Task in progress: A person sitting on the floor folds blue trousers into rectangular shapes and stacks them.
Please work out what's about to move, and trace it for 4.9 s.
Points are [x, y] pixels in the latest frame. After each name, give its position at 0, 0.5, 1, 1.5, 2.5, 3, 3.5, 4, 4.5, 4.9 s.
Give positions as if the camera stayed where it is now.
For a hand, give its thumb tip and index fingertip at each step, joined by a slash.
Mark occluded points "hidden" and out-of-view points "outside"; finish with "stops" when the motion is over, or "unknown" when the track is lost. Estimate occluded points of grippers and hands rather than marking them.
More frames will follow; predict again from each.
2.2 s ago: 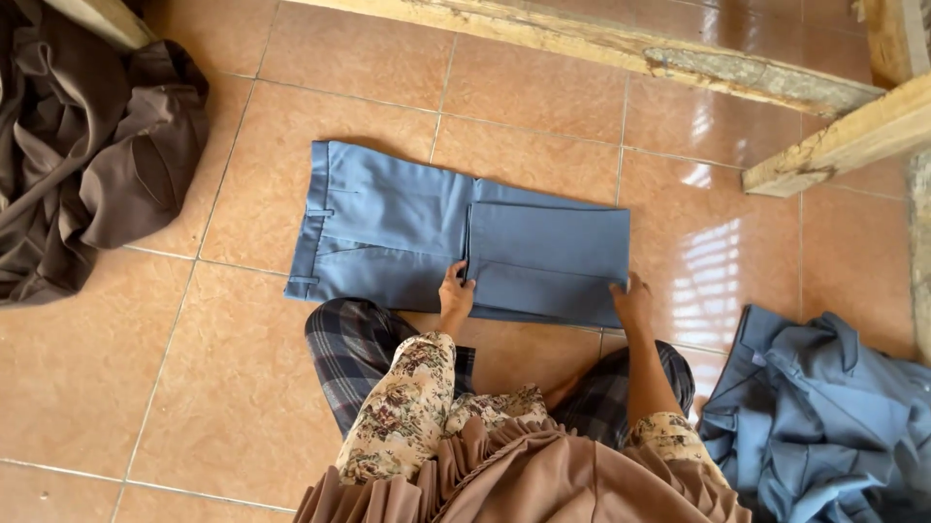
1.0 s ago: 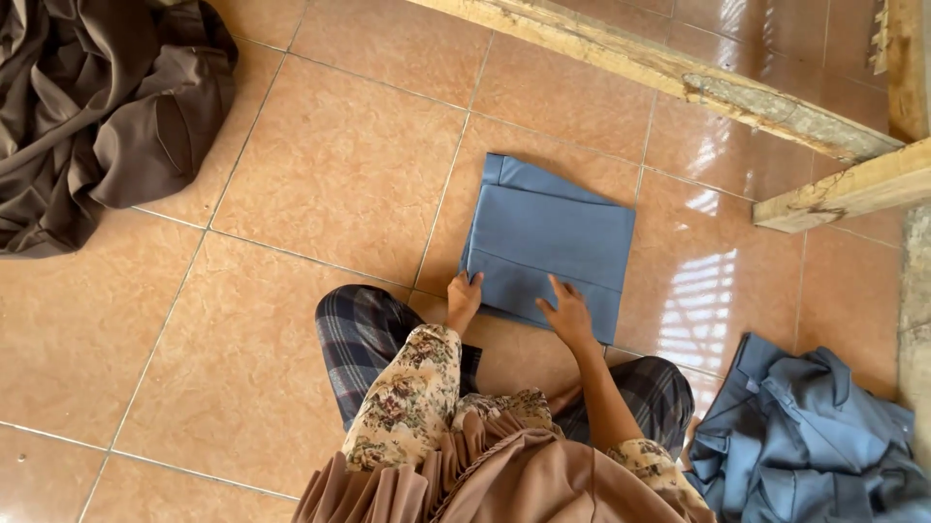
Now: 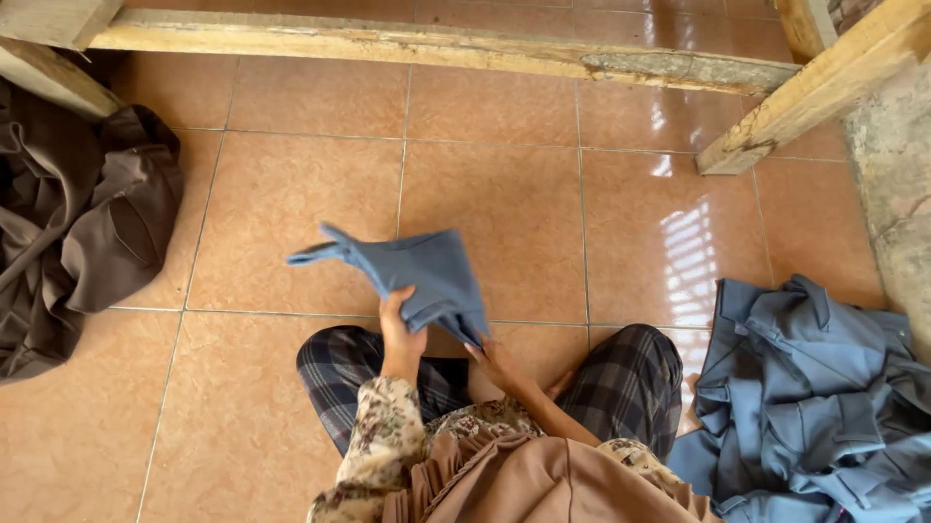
blue trousers: [415, 276] [490, 265] [494, 256] [455, 263] [211, 468] [209, 479] [208, 470] [201, 441] stops
left hand: [413, 286]/[395, 277] [484, 322]/[479, 345] [481, 318]/[454, 323] [390, 310]/[377, 303] outside outside outside [190, 435]/[141, 434] [310, 312]/[277, 294] [446, 270]/[428, 242]
right hand: [473, 347]/[472, 334] [514, 330]/[513, 336] [532, 300]/[532, 306] [534, 232]/[540, 241] [259, 416]/[272, 383] [257, 415]/[262, 405] [256, 410]/[239, 392] [237, 396]/[209, 371] [355, 304]/[342, 272] [486, 279]/[497, 249]

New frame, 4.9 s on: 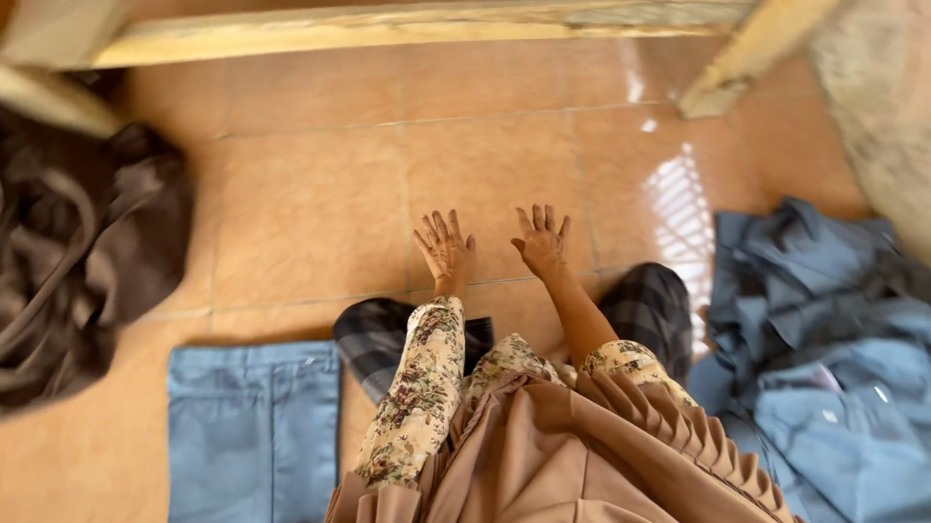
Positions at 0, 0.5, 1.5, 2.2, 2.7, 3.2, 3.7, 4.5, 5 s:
blue trousers: hidden [859, 455] [930, 420] [905, 411] [888, 363] [834, 363] [724, 267] [506, 238] [465, 243]
left hand: [472, 238]/[450, 212] [664, 277]/[668, 243] [681, 268]/[682, 244] [742, 270]/[767, 237] [669, 248]/[691, 219] [655, 237]/[657, 240] [546, 211]/[551, 211] [310, 295]/[315, 295] [426, 266]/[423, 281]
right hand: [513, 241]/[521, 209] [699, 284]/[730, 263] [772, 280]/[787, 272] [848, 293]/[849, 299] [697, 263]/[702, 255] [672, 314]/[683, 288] [670, 293]/[661, 271] [467, 280]/[447, 265] [432, 278]/[428, 275]

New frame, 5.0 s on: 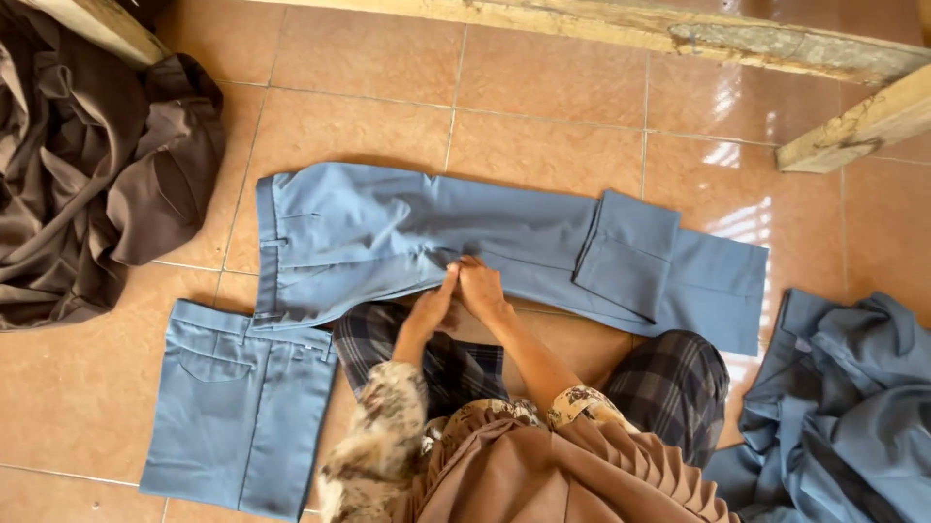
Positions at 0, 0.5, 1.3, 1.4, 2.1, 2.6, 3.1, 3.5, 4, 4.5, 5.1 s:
blue trousers: [502, 254] [455, 251] [457, 259] [451, 255] [458, 254] [445, 255] [463, 246] [504, 264] [437, 257] [440, 254] [533, 250]
left hand: [454, 271]/[447, 281] [327, 256]/[339, 262] [432, 301]/[437, 298] [429, 300]/[434, 297] [421, 295]/[422, 287] [422, 303]/[424, 310] [498, 298]/[496, 274] [603, 331]/[604, 303] [464, 285]/[459, 267] [452, 305]/[451, 279] [566, 297]/[561, 285]
right hand: [458, 281]/[454, 277] [546, 319]/[536, 297] [533, 263]/[535, 253] [577, 254]/[582, 244] [658, 291]/[665, 292] [625, 291]/[655, 291] [678, 263]/[702, 249] [761, 236]/[778, 210] [515, 285]/[519, 262] [604, 291]/[625, 279] [611, 247]/[614, 228]

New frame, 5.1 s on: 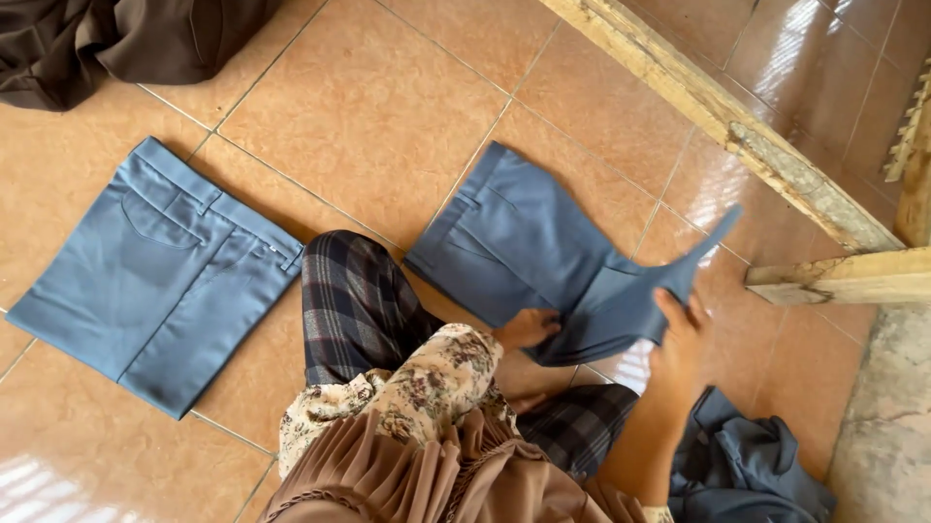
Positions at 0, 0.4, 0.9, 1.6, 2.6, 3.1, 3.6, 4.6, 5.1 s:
blue trousers: [560, 269] [525, 262] [521, 259] [494, 262] [519, 263] [509, 282] [480, 230] [185, 303] [194, 303]
left hand: [555, 325]/[553, 313] [459, 258]/[445, 257] [437, 260]/[423, 234] [455, 279]/[441, 257] [502, 330]/[470, 329] [486, 344]/[460, 328] [399, 265]/[398, 239] [174, 405]/[146, 404] [188, 403]/[158, 406]
right hand: [656, 298]/[665, 283] [516, 290]/[525, 272] [478, 309]/[499, 285] [504, 351]/[514, 312] [531, 327]/[527, 333] [593, 306]/[592, 313] [573, 207]/[575, 195] [267, 303]/[276, 240] [301, 290]/[309, 244]

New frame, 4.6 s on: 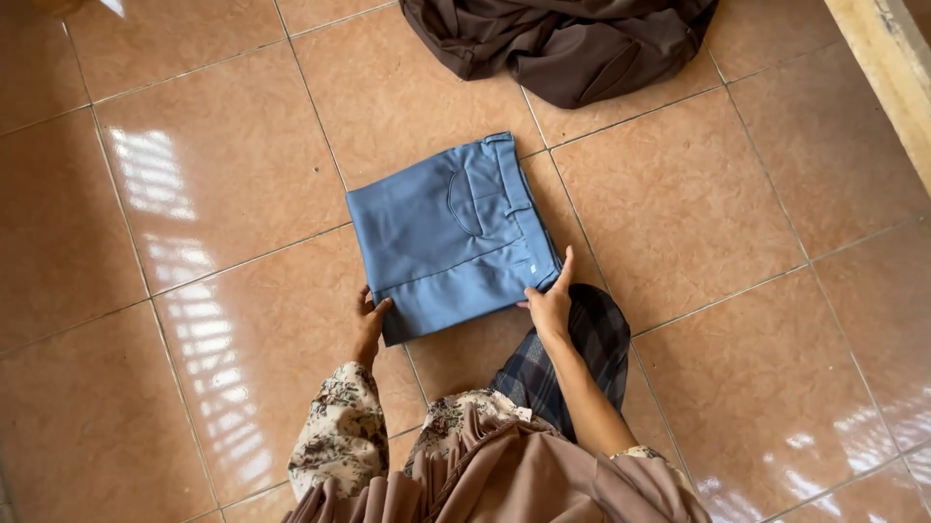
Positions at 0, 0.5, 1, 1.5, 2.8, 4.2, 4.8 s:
blue trousers: [451, 237] [446, 235] [506, 228] stops
left hand: [389, 300]/[371, 283] [394, 303]/[374, 289] [390, 269]/[360, 243] [622, 268]/[625, 227] outside outside [770, 503]/[750, 514]
right hand: [529, 292]/[571, 250] [533, 288]/[563, 256] [549, 255]/[564, 230] [653, 281]/[680, 268] outside outside outside

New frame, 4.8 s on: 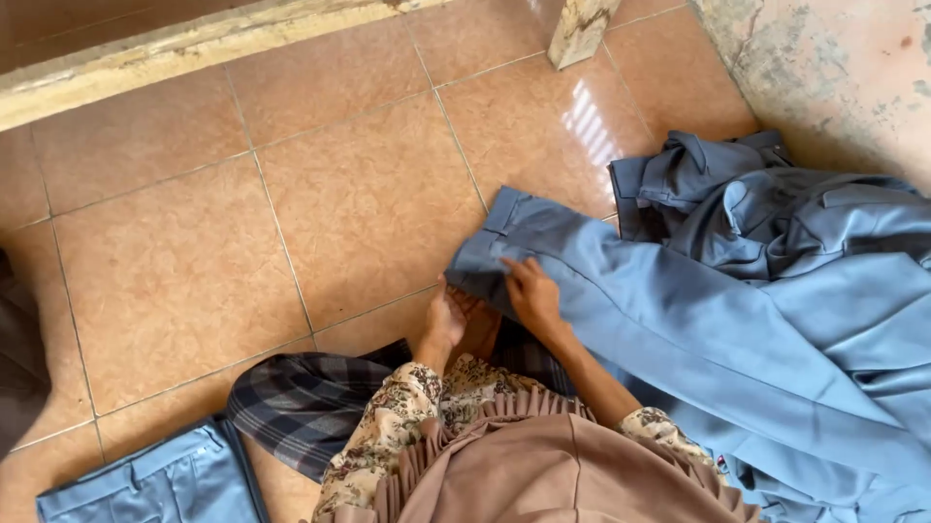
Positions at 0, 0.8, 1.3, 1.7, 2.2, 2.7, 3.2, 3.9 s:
blue trousers: [684, 334] [596, 281] [433, 248] [330, 287] [340, 286] [274, 299] [294, 308] [303, 305]
left hand: [438, 269]/[461, 272] [410, 188]/[391, 197] [265, 308]/[255, 317] [120, 385]/[100, 403] [346, 327]/[349, 315] [189, 329]/[196, 302] [221, 400]/[219, 374] [331, 342]/[331, 339]
right hand: [508, 278]/[500, 261] [505, 286]/[501, 248] [407, 299]/[376, 280] [373, 335]/[342, 325] [367, 315]/[364, 317] [470, 232]/[466, 233] [482, 306]/[467, 304] [488, 273]/[491, 265]

